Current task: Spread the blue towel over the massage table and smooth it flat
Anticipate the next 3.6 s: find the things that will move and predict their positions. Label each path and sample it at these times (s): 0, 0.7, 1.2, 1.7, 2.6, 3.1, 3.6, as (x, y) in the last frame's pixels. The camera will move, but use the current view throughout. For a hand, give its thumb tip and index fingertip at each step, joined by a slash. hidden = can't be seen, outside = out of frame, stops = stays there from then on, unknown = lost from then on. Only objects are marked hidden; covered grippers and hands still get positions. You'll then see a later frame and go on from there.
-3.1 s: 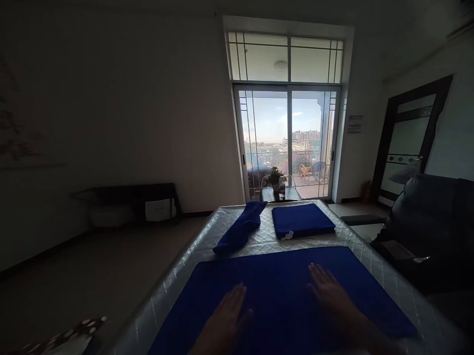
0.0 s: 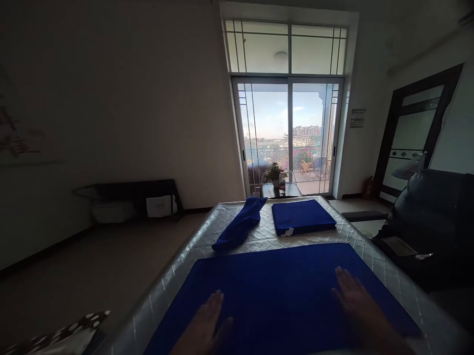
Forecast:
right hand: (335, 293)/(332, 276) (279, 296)/(281, 277) (346, 285)/(344, 269) (344, 281)/(338, 267) (288, 272)/(292, 258) (350, 266)/(351, 254) (333, 258)/(329, 247)

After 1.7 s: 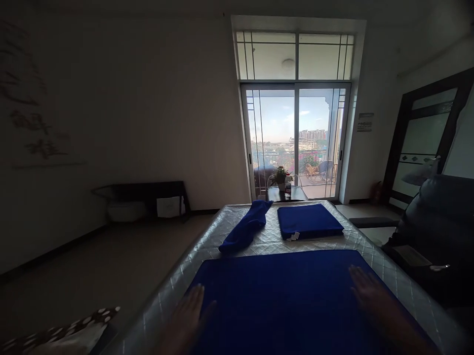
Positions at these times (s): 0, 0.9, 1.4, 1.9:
left hand: (206, 307)/(214, 288) (280, 284)/(274, 268) unknown
right hand: (352, 289)/(345, 274) (294, 277)/(298, 263) (358, 274)/(359, 262) (341, 264)/(336, 253)

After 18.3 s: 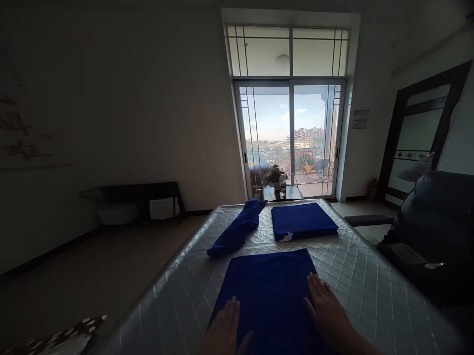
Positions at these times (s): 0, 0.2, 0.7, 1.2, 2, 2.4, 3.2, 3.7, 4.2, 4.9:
right hand: (303, 299)/(307, 278) (303, 300)/(307, 279) (304, 300)/(307, 278) (300, 284)/(304, 267) (297, 264)/(301, 252) stops

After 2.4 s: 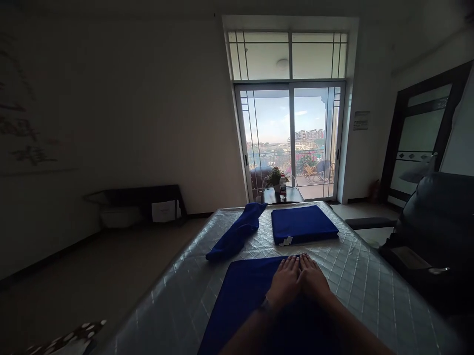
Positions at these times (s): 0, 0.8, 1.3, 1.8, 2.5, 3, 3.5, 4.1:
left hand: (304, 274)/(299, 259) (244, 270)/(235, 261) (245, 271)/(235, 261) (246, 271)/(235, 261) (293, 269)/(288, 257) (243, 268)/(234, 261) stops

